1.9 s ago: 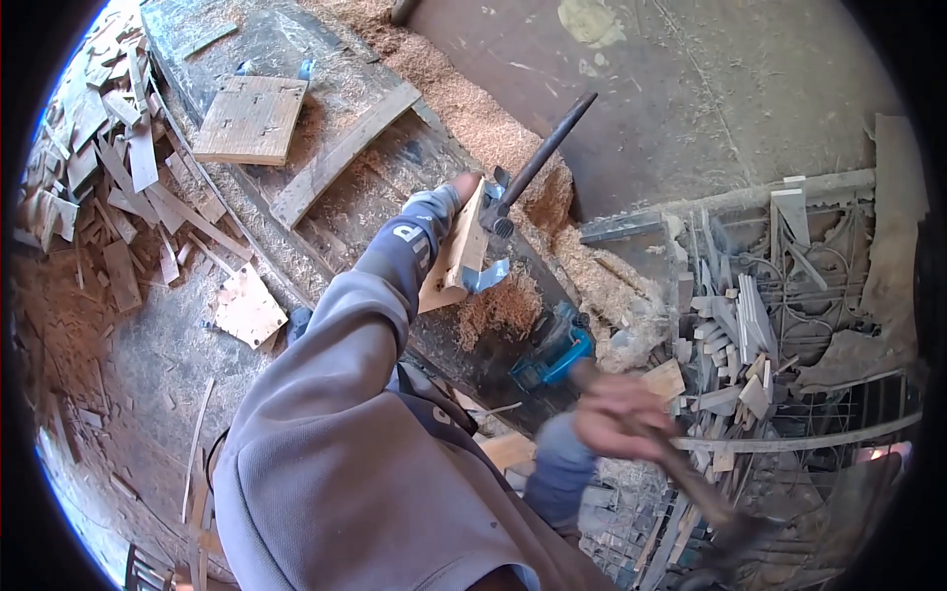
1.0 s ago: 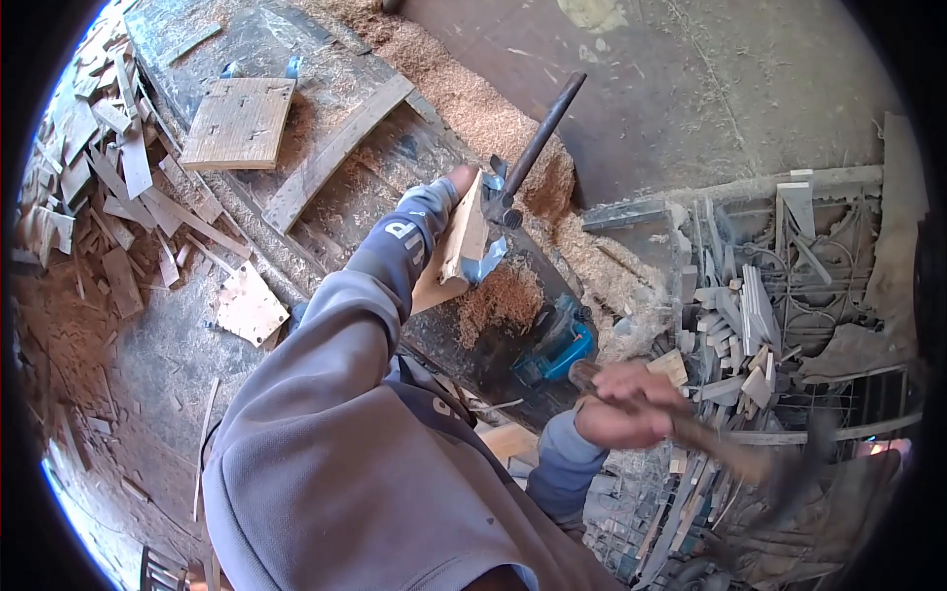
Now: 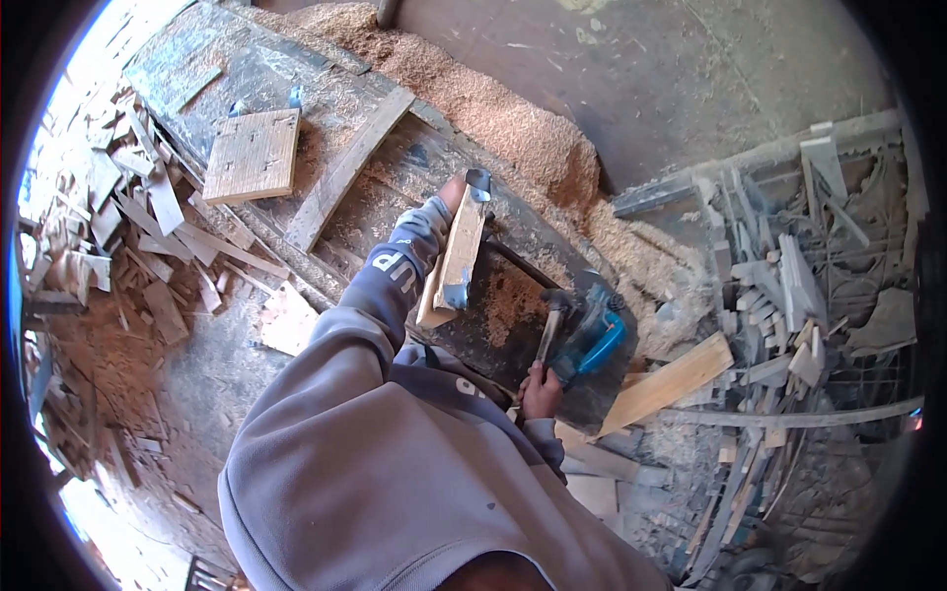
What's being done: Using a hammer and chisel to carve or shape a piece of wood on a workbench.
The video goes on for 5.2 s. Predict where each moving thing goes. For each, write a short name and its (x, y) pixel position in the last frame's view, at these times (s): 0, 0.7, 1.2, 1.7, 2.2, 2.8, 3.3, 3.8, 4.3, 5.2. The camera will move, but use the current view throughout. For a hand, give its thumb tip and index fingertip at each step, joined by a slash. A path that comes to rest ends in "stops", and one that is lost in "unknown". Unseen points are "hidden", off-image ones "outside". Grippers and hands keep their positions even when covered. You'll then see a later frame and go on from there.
square wooden block with metal brackets: (459, 254) (447, 255) (458, 263) (451, 271) (459, 282) (456, 281) (457, 270) (459, 277) (457, 273) (452, 268)
claw hammer with dark metal handle: (521, 264) (499, 265) (530, 253) (540, 210) (525, 193) (532, 171) (524, 162) (524, 162) (542, 161) (508, 134)
claw hammer with wooden handle: (546, 343) hidden hidden hidden hidden hidden hidden hidden hidden (518, 313)
small metal bracket: (456, 293) (442, 300) (457, 319) (458, 324) (483, 330) (479, 333) (476, 329) (489, 333) (482, 329) (468, 316)
left hand: (474, 192)/(475, 194) (468, 190)/(474, 198) (467, 202)/(466, 204) (470, 207)/(467, 202) (472, 207)/(476, 201) (463, 208)/(466, 206) (472, 159)/(495, 192) (476, 202)/(488, 200) (482, 188)/(491, 195) (456, 193)/(462, 198)
right hand: (537, 361)/(532, 374) (523, 296)/(532, 285) (541, 248)/(537, 244) (563, 130)/(559, 146) (550, 109)/(544, 127) (536, 103)/(532, 120) (541, 100)/(528, 118) (541, 97)/(529, 117) (557, 112)/(539, 118) (514, 359)/(522, 355)

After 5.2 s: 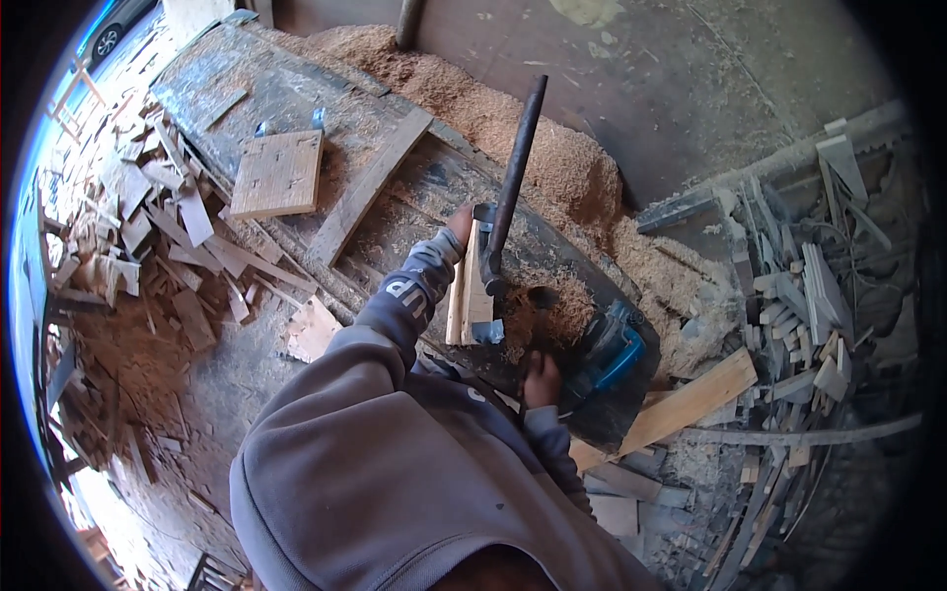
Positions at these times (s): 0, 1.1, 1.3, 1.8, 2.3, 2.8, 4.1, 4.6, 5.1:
square wooden block with metal brackets: (472, 284) (477, 262) (476, 264) (485, 271) (485, 270) (479, 274) stops
claw hammer with wooden handle: (536, 328) (618, 289) (771, 382) (785, 374) (772, 393) (771, 385) (536, 293) (545, 283) (574, 278)
small metal bracket: (488, 331) (497, 254) (500, 257) (516, 263) (512, 270) (504, 269) (496, 270) (504, 269) (503, 272)
left hand: (475, 210)/(481, 215) (476, 182)/(487, 190) (472, 186)/(479, 192) (489, 196)/(493, 197) (494, 197)/(498, 200) (489, 201)/(492, 200) (483, 191)/(495, 197) (487, 193)/(496, 199) (483, 192)/(487, 202)
right hand: (531, 373)/(540, 370) (596, 336)/(600, 332) (708, 374)/(686, 338) (744, 371)/(714, 342) (744, 398)/(720, 356) (734, 393)/(707, 356) (530, 333)/(541, 343) (540, 325)/(550, 334) (546, 321)/(552, 330)

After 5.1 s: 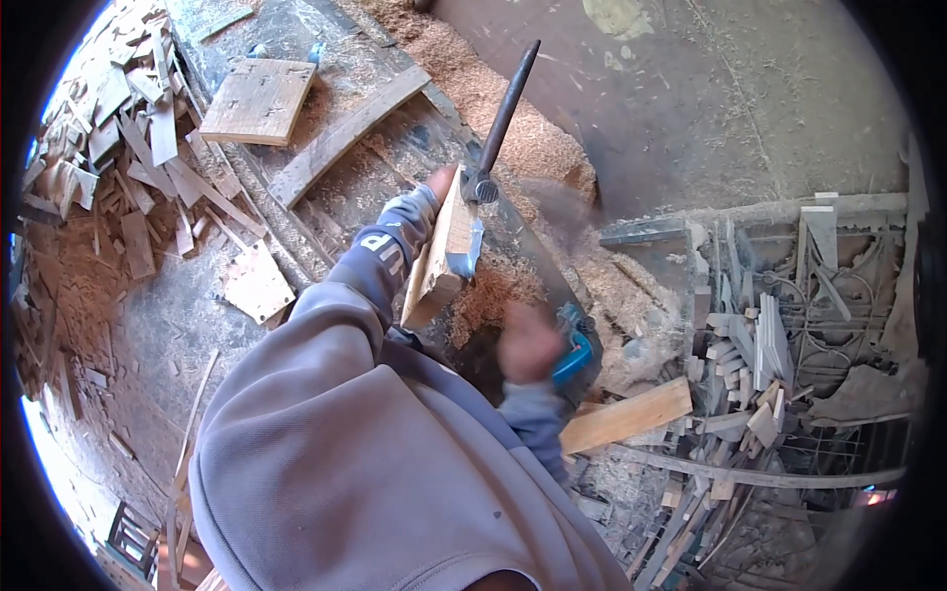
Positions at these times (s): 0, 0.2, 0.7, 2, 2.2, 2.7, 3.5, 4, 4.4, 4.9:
square wooden block with metal brackets: (441, 251) (436, 246) (448, 247) (441, 275) (442, 282) (440, 285) (437, 289) (433, 278) (429, 267) (425, 255)
claw hammer with dark metal handle: (502, 123) (502, 123) (502, 123) (542, 190) (563, 202) (565, 231) (535, 268) (591, 301) (660, 379) (515, 445)
claw hammer with wooden handle: (547, 273) (642, 338) (549, 339) hidden hidden hidden hidden hidden (479, 296) (479, 296)
small metal bracket: (466, 253) (449, 246) (467, 247) (442, 350) (445, 351) (431, 353) (442, 353) (449, 346) (456, 338) (463, 330)
left hand: (467, 167)/(468, 178) (461, 162)/(470, 172) (464, 164)/(470, 178) (477, 226)/(480, 228) (479, 226)/(484, 227) (477, 226)/(482, 225) (466, 219)/(472, 218) (481, 288)/(480, 303) (454, 241)/(449, 250) (392, 202)/(394, 170)
right hand: (511, 311)/(512, 321) (613, 362)/(596, 363) (518, 358)/(520, 363) (633, 123)/(610, 149) (638, 125)/(626, 151) (657, 152)/(633, 183) (652, 201)/(622, 242) (613, 284)/(604, 289) (687, 363)/(649, 366) (547, 431)/(525, 433)

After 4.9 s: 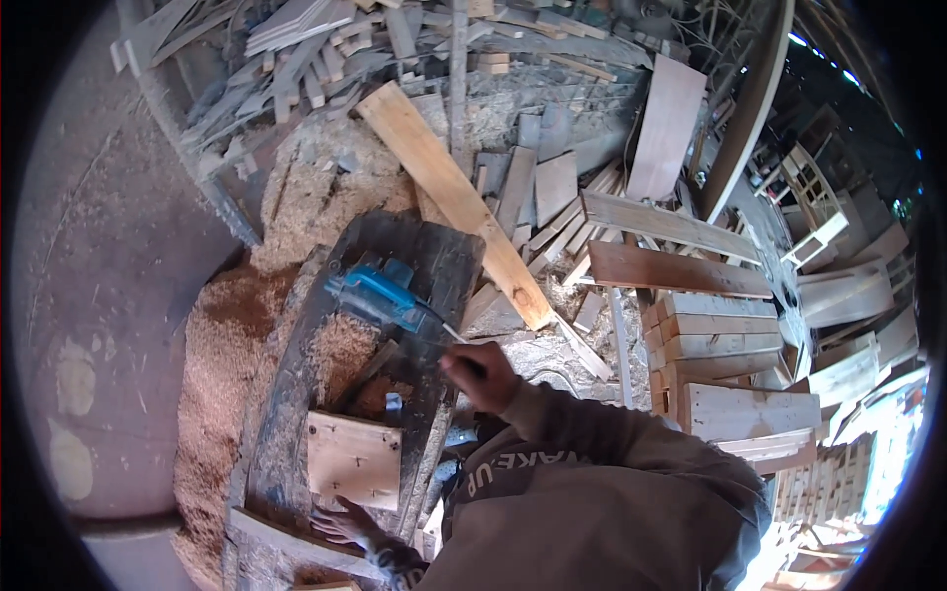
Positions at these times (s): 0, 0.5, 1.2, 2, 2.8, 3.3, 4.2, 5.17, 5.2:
square wooden block with metal brackets: (354, 461) (354, 461) (354, 461) (354, 461) (368, 453) (340, 489) (372, 473) (385, 445) (385, 447)
claw hammer with dark metal handle: (468, 366) (468, 415) (591, 346) (611, 329) (489, 429) (448, 423) (268, 511) (280, 492) (281, 487)
left hand: (335, 492)/(313, 502) (339, 521)/(323, 527) (358, 451)/(358, 449) (489, 278)/(481, 269) (354, 423)/(297, 406) (321, 490)/(295, 486) (351, 491)/(326, 484) (313, 448)/(303, 442) (313, 449)/(303, 444)
right hand: (440, 367)/(451, 378) (449, 413)/(464, 418) (565, 353)/(570, 361) (590, 333)/(594, 342) (479, 442)/(489, 438) (424, 384)/(441, 395) (178, 453)/(199, 451) (164, 433)/(164, 430) (163, 434)/(164, 426)

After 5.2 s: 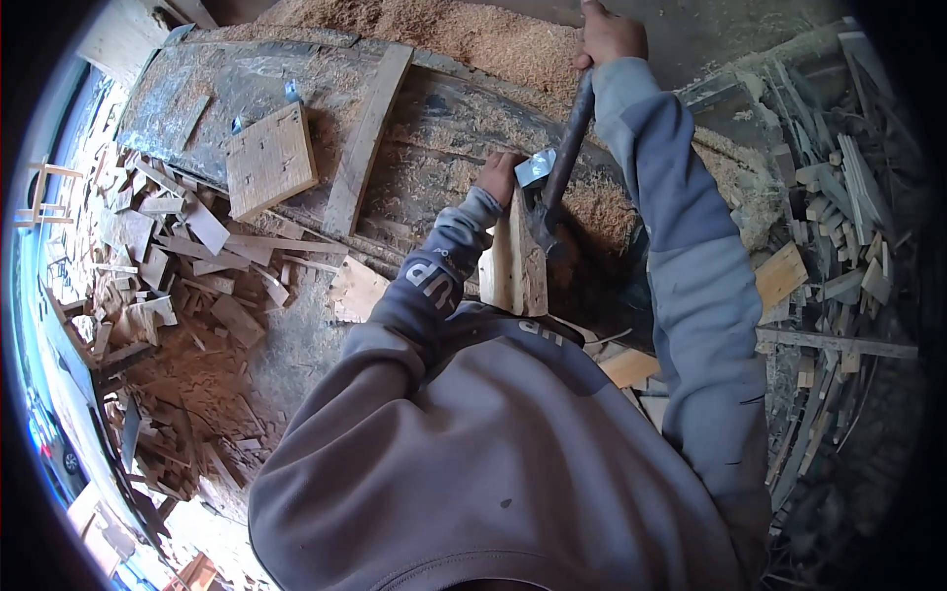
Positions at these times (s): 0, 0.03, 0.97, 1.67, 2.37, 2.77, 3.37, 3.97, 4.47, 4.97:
square wooden block with metal brackets: (513, 254) (511, 254) (526, 239) (523, 188) (495, 241) (480, 234) (497, 205) (506, 195) (500, 192) (500, 212)
claw hammer with dark metal handle: (570, 148) (565, 147) (540, 155) (537, 139) (557, 134) stops
claw hammer with wooden handle: (560, 214) (560, 214) (560, 214) (560, 214) (560, 214) (552, 216) (648, 204) (825, 321) (837, 326) (629, 196)
left hand: (514, 167)/(518, 156) (512, 168)/(517, 156) (517, 156)/(517, 144) (509, 134)/(502, 122) (466, 146)/(488, 154) (440, 159)/(453, 163) (474, 147)/(477, 143) (478, 139)/(480, 138) (470, 132)/(481, 132) (476, 153)/(480, 157)
right hand: outside outside outside/(529, 14) outside (581, 67)/(554, 72) (568, 246)/(580, 236) (621, 266)/(616, 257) (754, 300)/(721, 279) (791, 334)/(769, 307) (621, 236)/(628, 237)

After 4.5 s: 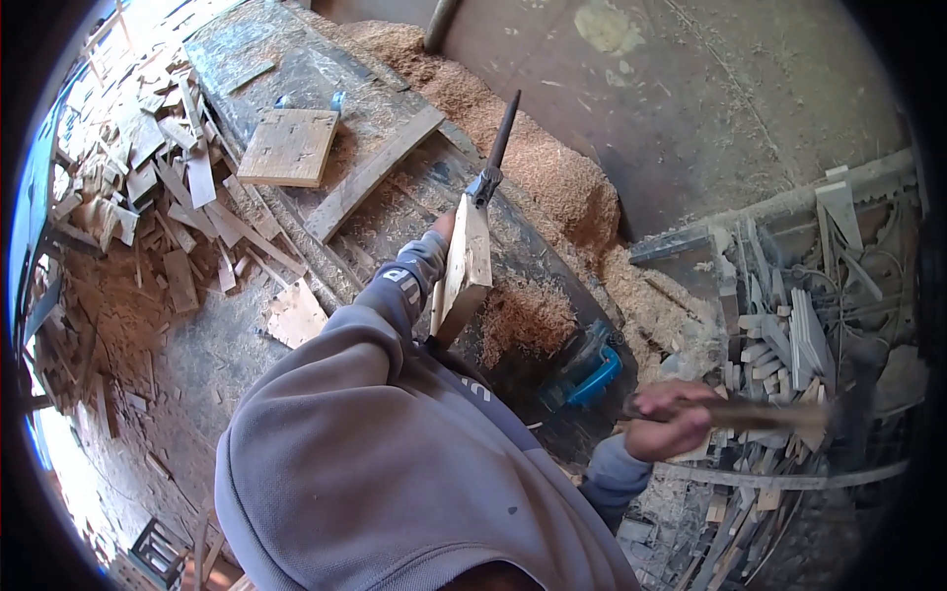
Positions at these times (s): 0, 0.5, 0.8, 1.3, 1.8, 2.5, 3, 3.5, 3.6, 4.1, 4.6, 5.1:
square wooden block with metal brackets: (465, 272) (458, 286) (456, 303) (409, 349) (420, 315) (483, 303) stops
claw hammer with dark metal handle: (499, 148) (499, 148) (499, 148) (315, 242) (464, 197) (584, 181) (568, 160) (581, 172) (579, 167) (579, 178) (567, 168) (570, 174)
claw hammer with wooden handle: (750, 415) (577, 301) (527, 318) hidden hidden hidden hidden hidden hidden hidden hidden hidden
left hand: (463, 210)/(472, 215) (460, 227)/(462, 232) (470, 239)/(478, 245) (391, 267)/(404, 273) (392, 245)/(400, 251) (492, 239)/(494, 238) (496, 242)/(498, 240) (499, 249)/(501, 249) (499, 251)/(501, 250) (501, 250)/(503, 249) (496, 246)/(498, 247) (509, 227)/(514, 233)
right hand: (700, 414)/(680, 393) (557, 332)/(563, 336) (529, 343)/(542, 341) (378, 240)/(371, 226) (471, 204)/(465, 205) (566, 197)/(550, 209) (565, 193)/(556, 204) (575, 204)/(559, 207) (575, 188)/(565, 197) (587, 148)/(583, 170) (585, 146)/(572, 165) (584, 136)/(567, 152)

